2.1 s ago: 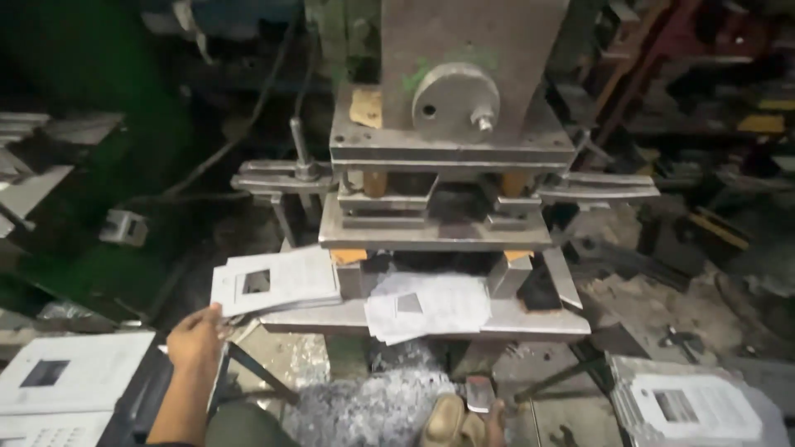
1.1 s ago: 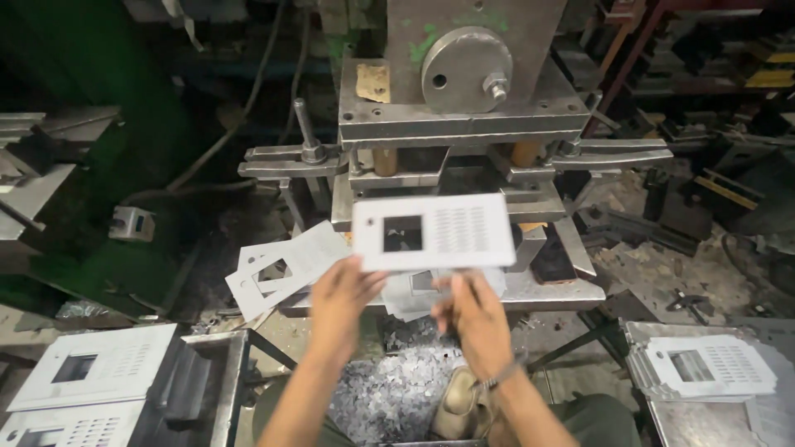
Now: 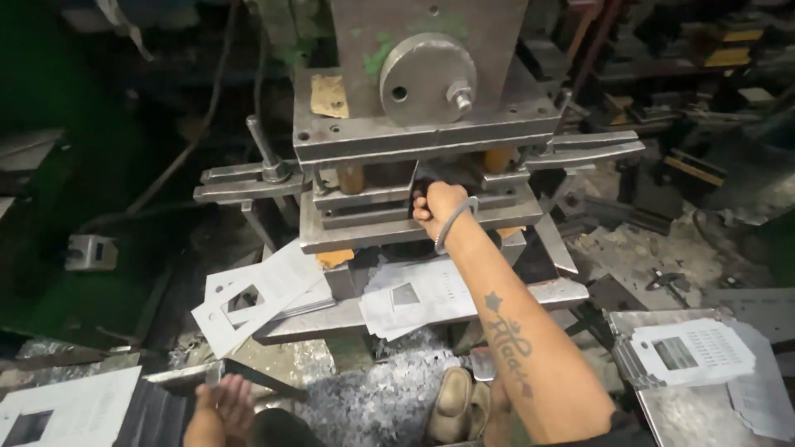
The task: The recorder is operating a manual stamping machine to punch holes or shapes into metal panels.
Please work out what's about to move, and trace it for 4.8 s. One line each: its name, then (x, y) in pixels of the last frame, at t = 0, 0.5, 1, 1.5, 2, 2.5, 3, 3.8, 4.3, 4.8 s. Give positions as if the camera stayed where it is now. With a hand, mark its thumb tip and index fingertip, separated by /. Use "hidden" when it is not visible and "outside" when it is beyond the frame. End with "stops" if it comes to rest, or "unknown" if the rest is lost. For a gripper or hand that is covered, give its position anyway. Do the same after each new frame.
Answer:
white slotted metal panel: (435, 174) (430, 180) (426, 201) (427, 177) (424, 171) (427, 199) (430, 233) (421, 293) stops
white slotted metal panel: (257, 298) (257, 298) (257, 298) (257, 298) (250, 293) (234, 311) (215, 315) (430, 173) stops
white slotted metal panel: hidden hidden hidden hidden hidden hidden hidden (243, 306) (251, 297) (261, 299)
left hand: (205, 386)/(232, 379) (205, 355)/(219, 350) (214, 353)/(222, 349) (214, 349)/(222, 349) (203, 347)/(216, 347) (178, 378)/(187, 375) (171, 386)/(185, 380) (331, 251)/(346, 246) (311, 324)/(285, 270) (282, 326)/(288, 283)
right hand: (431, 193)/(428, 186) (434, 190)/(427, 191) (449, 206)/(448, 213) (431, 196)/(427, 188) (429, 191)/(423, 188) (432, 193)/(425, 188) (460, 256)/(453, 263) (434, 190)/(423, 192) (436, 192)/(428, 186) (432, 193)/(422, 190)

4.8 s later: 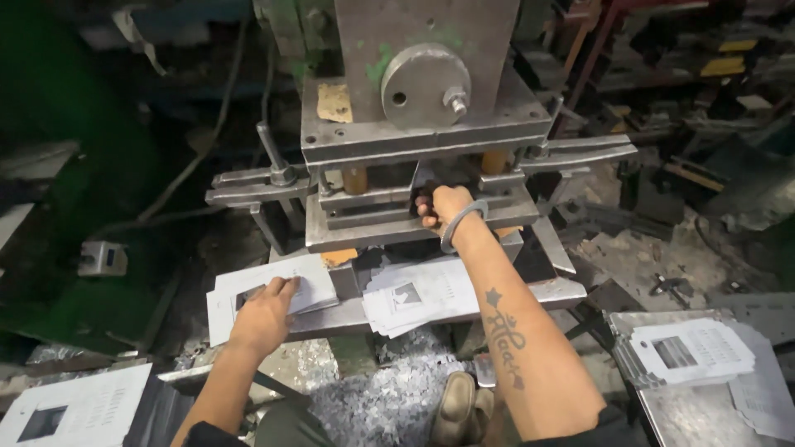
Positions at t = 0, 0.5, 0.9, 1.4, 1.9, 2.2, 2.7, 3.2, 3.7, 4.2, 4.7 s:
white slotted metal panel: (432, 175) (433, 176) (434, 177) (429, 282) (425, 287) (422, 290) (422, 290) (422, 290) (422, 290) (422, 290) hidden
white slotted metal panel: (270, 296) (271, 290) (267, 291) (231, 277) (417, 263) (437, 195) (432, 177) (430, 177) (431, 176) (432, 176) (422, 286)
left hand: (290, 322)/(295, 281) (274, 317)/(297, 285) (270, 319)/(292, 284) (233, 301)/(250, 269) (358, 310)/(376, 275) (300, 321)/(281, 274) (284, 333)/(278, 288) (277, 331)/(278, 288) (262, 312)/(280, 287) (258, 310)/(279, 284) (251, 323)/(260, 303)
right hand: (434, 195)/(425, 192) (438, 196)/(427, 192) (441, 194)/(435, 198) (445, 312)/(440, 329) (451, 271)/(441, 266) (470, 208)/(465, 210) (434, 192)/(425, 197) (437, 199)/(429, 196) (439, 198)/(430, 195) (437, 193)/(433, 197) (447, 312)/(438, 325)

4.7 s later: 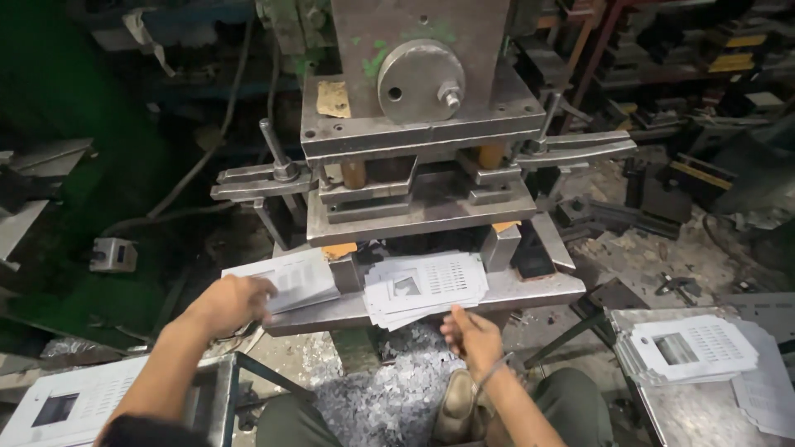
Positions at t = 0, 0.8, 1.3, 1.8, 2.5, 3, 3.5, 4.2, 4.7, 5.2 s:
white slotted metal panel: (278, 278) (247, 273) (278, 280) (275, 278) (316, 366) (436, 243) (439, 183) (432, 178) (438, 172) (434, 207)
left hand: (263, 315)/(272, 297) (237, 292)/(240, 282) (281, 322)/(279, 296) (272, 312)/(268, 289) (324, 407)/(318, 367) (315, 313)/(300, 279) (322, 346)/(289, 280) (323, 345)/(288, 281) (321, 333)/(290, 277) (315, 334)/(291, 291)
right hand: (454, 309)/(446, 322) (452, 367)/(445, 377) (454, 381)/(448, 390) (454, 386)/(448, 392) (411, 377)/(394, 378) (469, 256)/(461, 249) (439, 202)/(428, 207) (444, 198)/(438, 193) stops

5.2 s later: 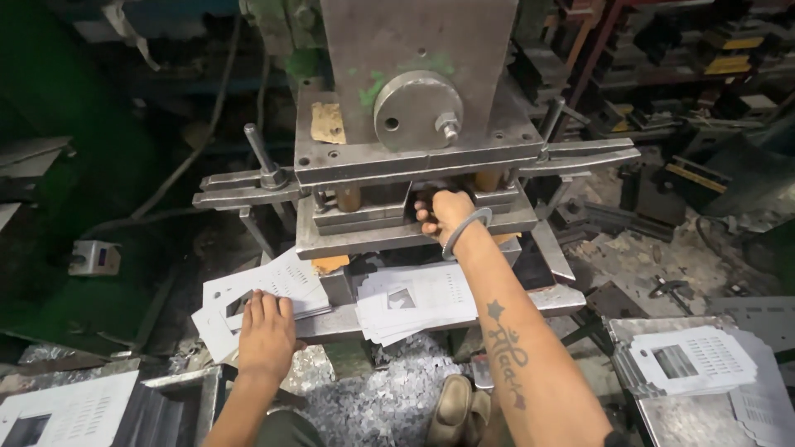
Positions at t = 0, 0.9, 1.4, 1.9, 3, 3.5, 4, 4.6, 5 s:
white slotted metal panel: (426, 213) (418, 295) (418, 295) (418, 295) (418, 295) (418, 295) hidden hidden hidden
white slotted metal panel: (255, 302) (281, 282) (419, 295) (414, 200) (426, 180) (426, 217) (426, 261) (417, 293) (417, 293)
white slotted metal panel: hidden (265, 295) (265, 295) (265, 295) (265, 295) (265, 295) (250, 326) (372, 322) (418, 206)
left hand: (303, 345)/(277, 301) (258, 328)/(270, 295) (327, 345)/(301, 301) (289, 336)/(267, 291) (293, 334)/(272, 290) (297, 324)/(274, 289) (249, 353)/(261, 325) (353, 361)/(366, 323) (311, 334)/(282, 284)
right hand: (434, 200)/(425, 195) (450, 323)/(443, 331) (457, 298)/(451, 292) (434, 226)/(423, 227) (432, 200)/(426, 195) (436, 195)/(425, 190) (452, 285)/(446, 290) (416, 322)/(404, 324) (473, 215)/(462, 217)

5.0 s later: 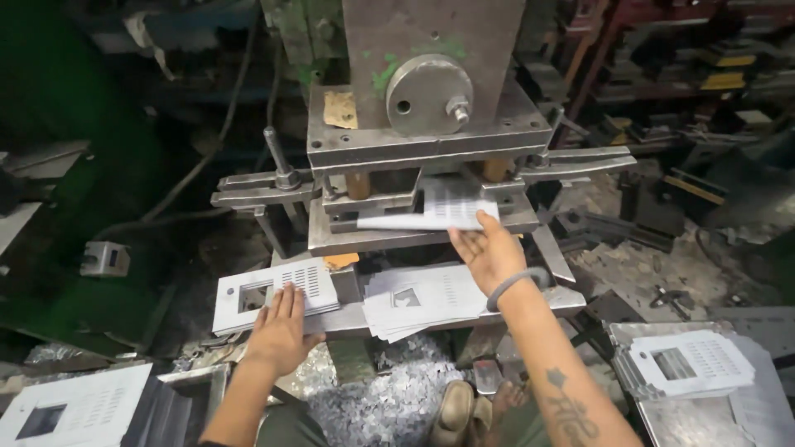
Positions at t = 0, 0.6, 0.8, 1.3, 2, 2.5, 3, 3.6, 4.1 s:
white slotted metal panel: (429, 211) (436, 186) (435, 184) (439, 185) (441, 187) (433, 289) (427, 295) stops
white slotted metal panel: (276, 294) (276, 294) (276, 294) (276, 294) (276, 294) (276, 294) (269, 305) (372, 350) (437, 199)
left hand: (321, 334)/(294, 284) (325, 344)/(295, 290) (325, 343)/(295, 290) (323, 338)/(298, 286) (306, 329)/(300, 296) (300, 323)/(291, 296) (249, 337)/(251, 314) (348, 373)/(336, 337) (305, 354)/(266, 295)
right hand: (482, 221)/(471, 223) (435, 206)/(425, 210) (447, 203)/(437, 202) (443, 208)/(433, 208) (450, 203)/(443, 205) (463, 318)/(453, 329) (462, 375)/(451, 383) (404, 361)/(395, 361) (473, 221)/(466, 227)

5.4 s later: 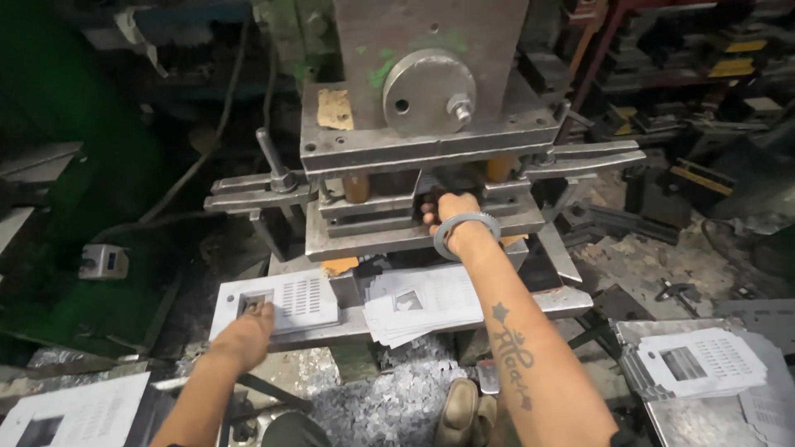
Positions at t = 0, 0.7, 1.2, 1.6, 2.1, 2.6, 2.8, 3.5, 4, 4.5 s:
white slotted metal panel: (434, 183) (435, 246) (436, 294) (427, 298) (427, 298) (427, 298) (427, 298) (427, 298) (427, 298) hidden
white slotted metal panel: (273, 303) (272, 335) (264, 391) (382, 347) (430, 199) (438, 184) (439, 182) (438, 181) (441, 222) (445, 269)
left hand: (264, 329)/(263, 309) (271, 378)/(267, 353) (269, 440)/(265, 412) (368, 398)/(371, 367) (317, 354)/(267, 298) (328, 364)/(270, 300) (329, 364)/(269, 299) (277, 339)/(276, 298) (270, 338)/(267, 315) (263, 348)/(262, 322)
right hand: (442, 203)/(433, 201) (444, 200)/(438, 196) (463, 317)/(454, 326) (414, 356)/(406, 348) (463, 222)/(457, 227) (441, 202)/(432, 206) (444, 204)/(436, 199) (440, 202)/(431, 202) (444, 198)/(434, 191) (474, 290)/(466, 294)

